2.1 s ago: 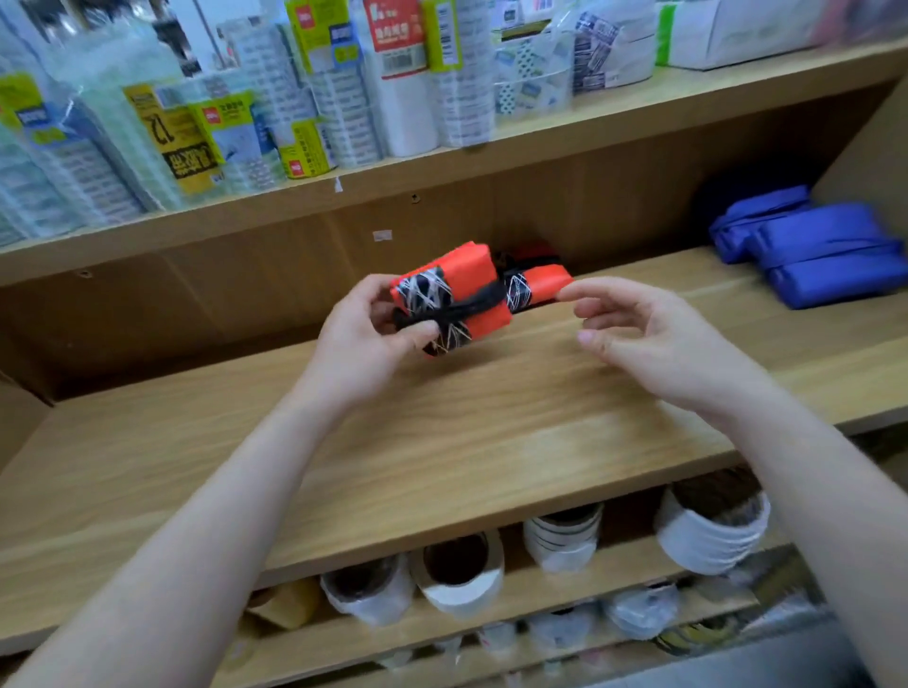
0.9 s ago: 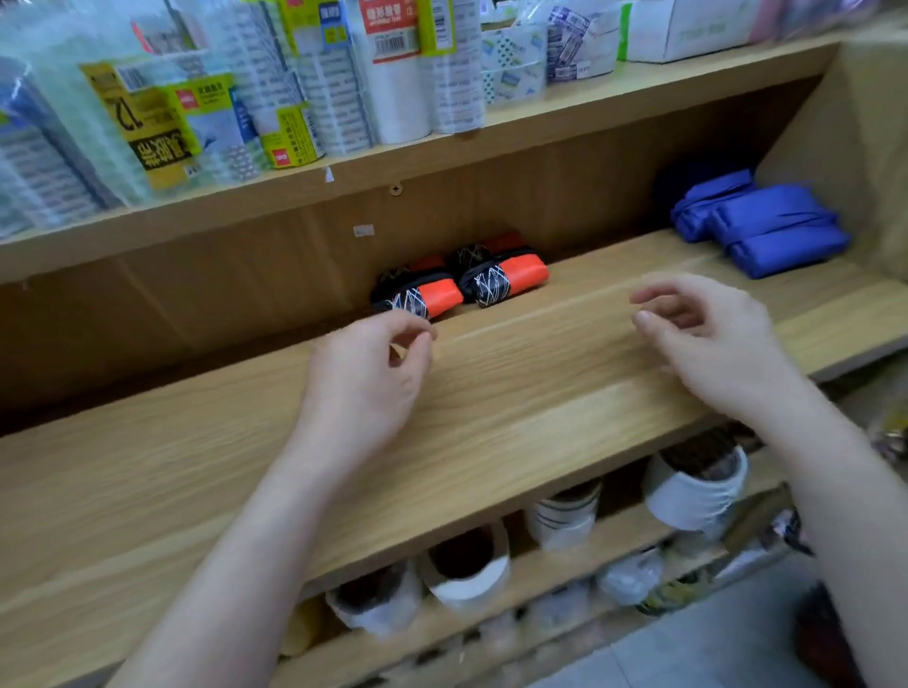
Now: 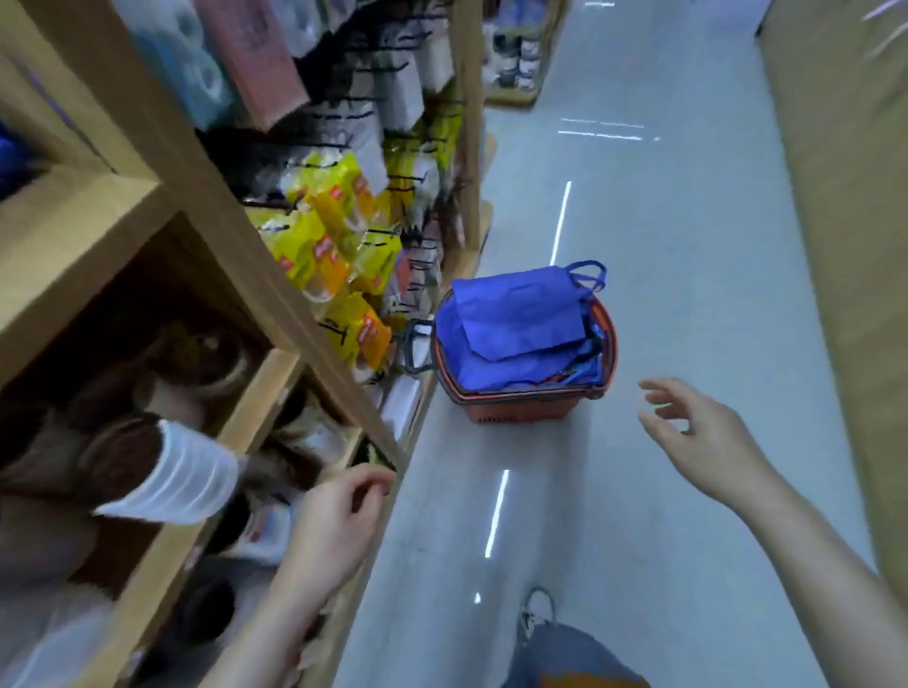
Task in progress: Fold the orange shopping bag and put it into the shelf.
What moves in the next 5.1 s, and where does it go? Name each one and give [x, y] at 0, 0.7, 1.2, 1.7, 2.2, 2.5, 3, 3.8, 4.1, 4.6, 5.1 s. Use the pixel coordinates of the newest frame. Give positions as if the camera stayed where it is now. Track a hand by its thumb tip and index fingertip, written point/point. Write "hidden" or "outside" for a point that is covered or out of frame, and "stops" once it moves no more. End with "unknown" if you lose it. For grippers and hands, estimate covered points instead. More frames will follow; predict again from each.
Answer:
orange shopping bag with black patterned trim: hidden [560, 338] [554, 374] [573, 328] [621, 268] [640, 203] [604, 148] [270, 256] outside hidden hidden
left hand: [379, 492]/[404, 487] [530, 353]/[539, 357] [538, 384]/[546, 384] [541, 369]/[546, 351] [595, 308]/[617, 299] [620, 220]/[618, 214] [500, 154]/[488, 122] [90, 249]/[109, 111] unknown
right hand: [640, 421]/[634, 391] [603, 356]/[600, 347] [559, 371]/[563, 371] [592, 333]/[597, 326] [604, 248]/[620, 233] [673, 173]/[665, 162] [671, 54]/[645, 43] [324, 180]/[312, 165] [188, 200]/[75, 103] unknown

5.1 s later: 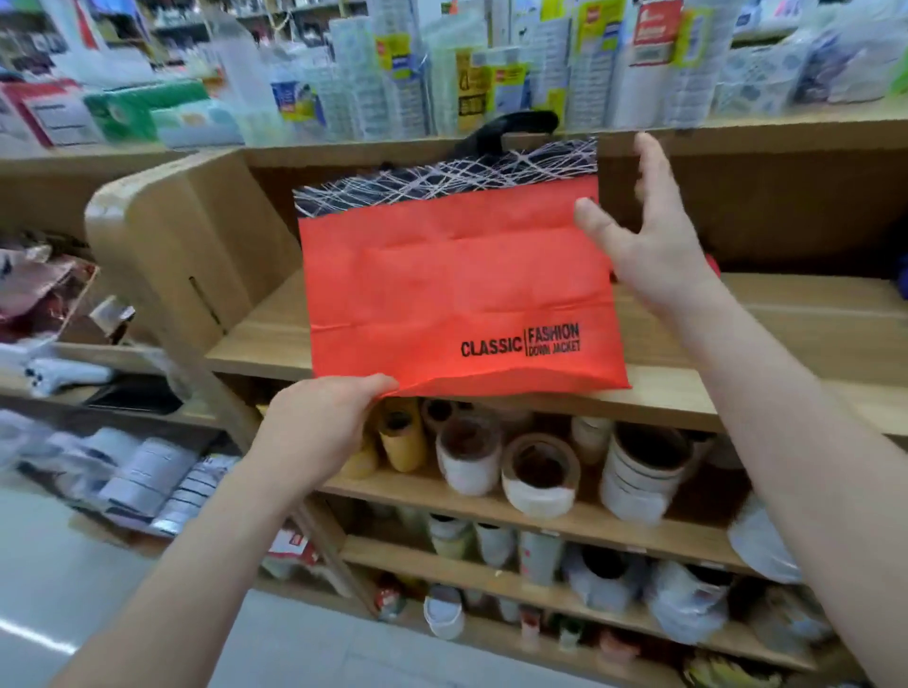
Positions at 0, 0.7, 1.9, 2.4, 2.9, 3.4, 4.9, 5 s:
orange shopping bag with black patterned trim: [457, 277] [478, 322] [465, 323] [456, 325] [456, 320] [442, 338] [441, 322] [437, 317]
left hand: [368, 393]/[402, 376] [404, 404]/[404, 353] [366, 329]/[341, 315] [364, 388]/[385, 332] [352, 311]/[331, 299] [374, 385]/[382, 325] [414, 353]/[420, 339] [414, 325]/[416, 327]
right hand: [575, 199]/[615, 149] [527, 368]/[512, 341] [563, 324]/[576, 274] [527, 383]/[514, 322] [555, 304]/[566, 301] [521, 329]/[509, 295] [457, 303]/[445, 278] [453, 296]/[440, 282]

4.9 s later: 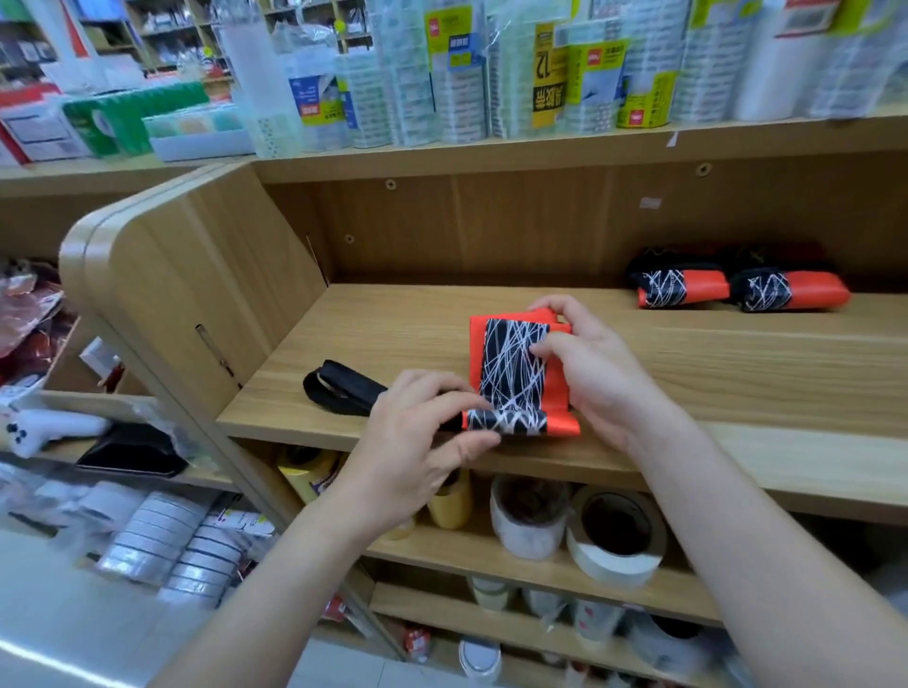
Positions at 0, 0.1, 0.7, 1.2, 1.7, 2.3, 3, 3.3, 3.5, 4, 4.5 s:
orange shopping bag with black patterned trim: [518, 376] [514, 371] [518, 384] [532, 386] [579, 400] [623, 399] [631, 402] [608, 409] [638, 430] [730, 490] [673, 415]
left hand: [496, 428]/[488, 397] [495, 391]/[483, 381] [521, 389]/[506, 367] [546, 391]/[515, 370] [434, 427]/[432, 434] [507, 460]/[496, 383] [418, 280]/[500, 267] [466, 243]/[532, 226] [453, 325]/[476, 278] [540, 365]/[535, 365] [490, 197]/[569, 199]
right hand: [531, 348]/[517, 318] [529, 340]/[516, 326] [554, 334]/[530, 345] [524, 366]/[565, 381] [563, 414]/[594, 386] [593, 388]/[614, 367] [590, 389]/[538, 310] [557, 385]/[529, 373] [568, 398]/[578, 421] [624, 466]/[608, 491] [625, 422]/[561, 296]

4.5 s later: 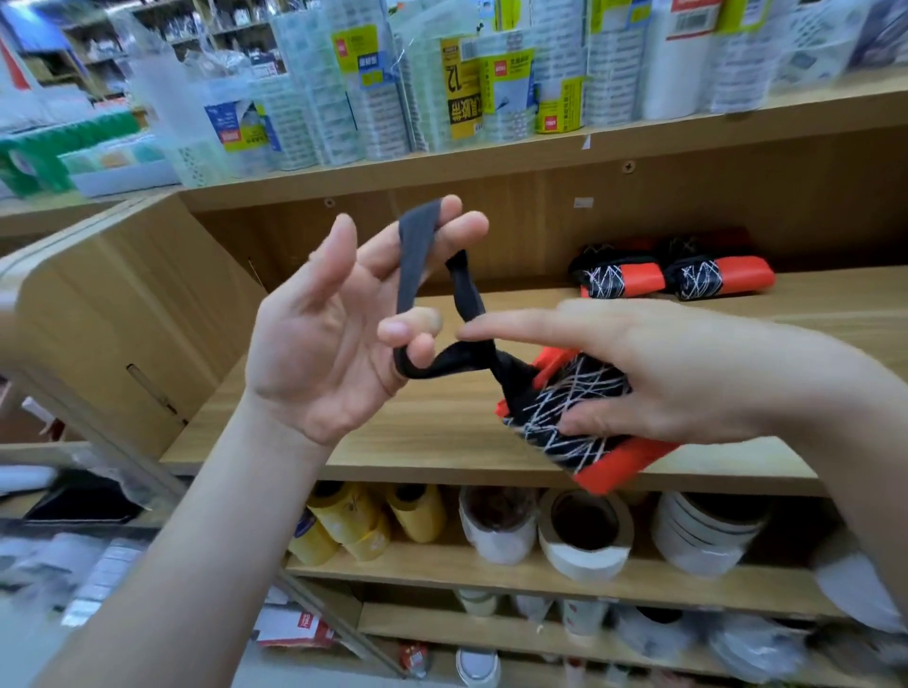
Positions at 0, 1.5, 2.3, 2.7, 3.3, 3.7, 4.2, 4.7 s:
orange shopping bag with black patterned trim: [585, 418] [590, 437] [621, 421] [602, 433] [541, 361] [543, 350] [553, 351] [579, 350]
left hand: [382, 220]/[474, 213] [390, 221]/[504, 240] [478, 345]/[481, 365] [399, 257]/[492, 270] [476, 287]/[508, 283] [469, 300]/[476, 289] [536, 381]/[507, 352] [556, 361]/[532, 366]
right hand: [550, 428]/[462, 313] [526, 426]/[447, 320] [582, 393]/[542, 380] [564, 404]/[536, 291] [531, 357]/[521, 296] [539, 337]/[551, 282] [567, 316]/[544, 287] [583, 295]/[581, 274]

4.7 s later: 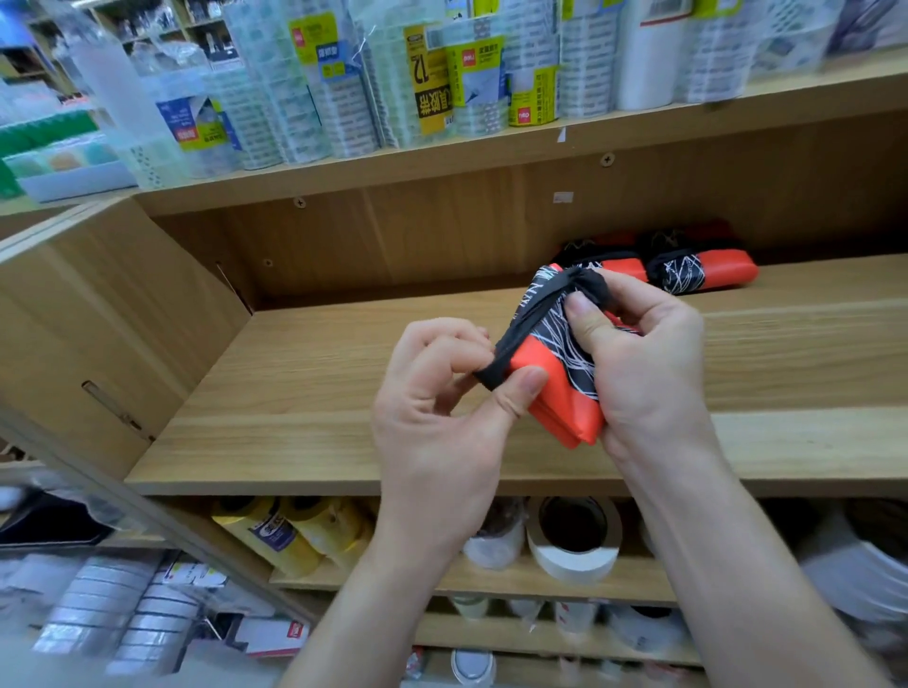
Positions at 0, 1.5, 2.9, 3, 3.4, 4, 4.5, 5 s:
orange shopping bag with black patterned trim: [556, 355] [546, 388] [562, 358] [562, 390] [589, 385] [722, 306] [578, 313] [622, 311]
left hand: [531, 369]/[506, 375] [544, 380]/[535, 321] [542, 354]/[535, 330] [546, 332]/[537, 362] [570, 326]/[553, 350] [681, 327]/[670, 276] [552, 300]/[563, 278] [594, 301]/[604, 281]
right hand: [561, 295]/[557, 274] [562, 292]/[517, 294] [594, 377]/[596, 339] [591, 382]/[589, 334] [606, 361]/[601, 301] [735, 322]/[685, 321] [748, 313]/[765, 248] [705, 279]/[695, 263]

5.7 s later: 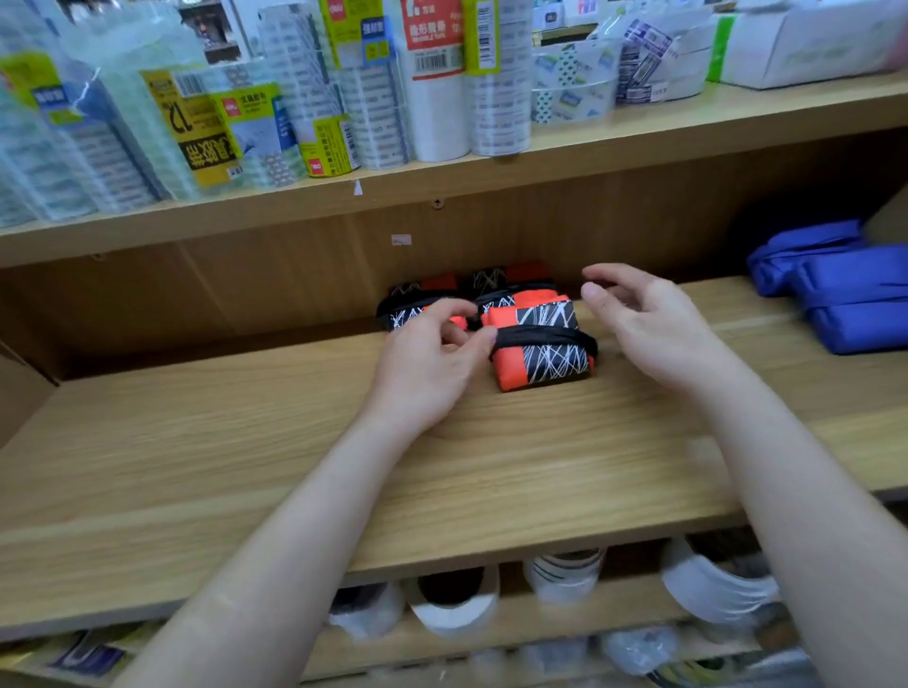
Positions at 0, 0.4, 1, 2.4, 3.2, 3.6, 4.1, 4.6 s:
left hand: [493, 327]/[482, 311] [525, 497]/[562, 494] outside outside outside outside outside outside
right hand: [584, 284]/[575, 269] [812, 521]/[786, 478] outside outside outside outside outside outside

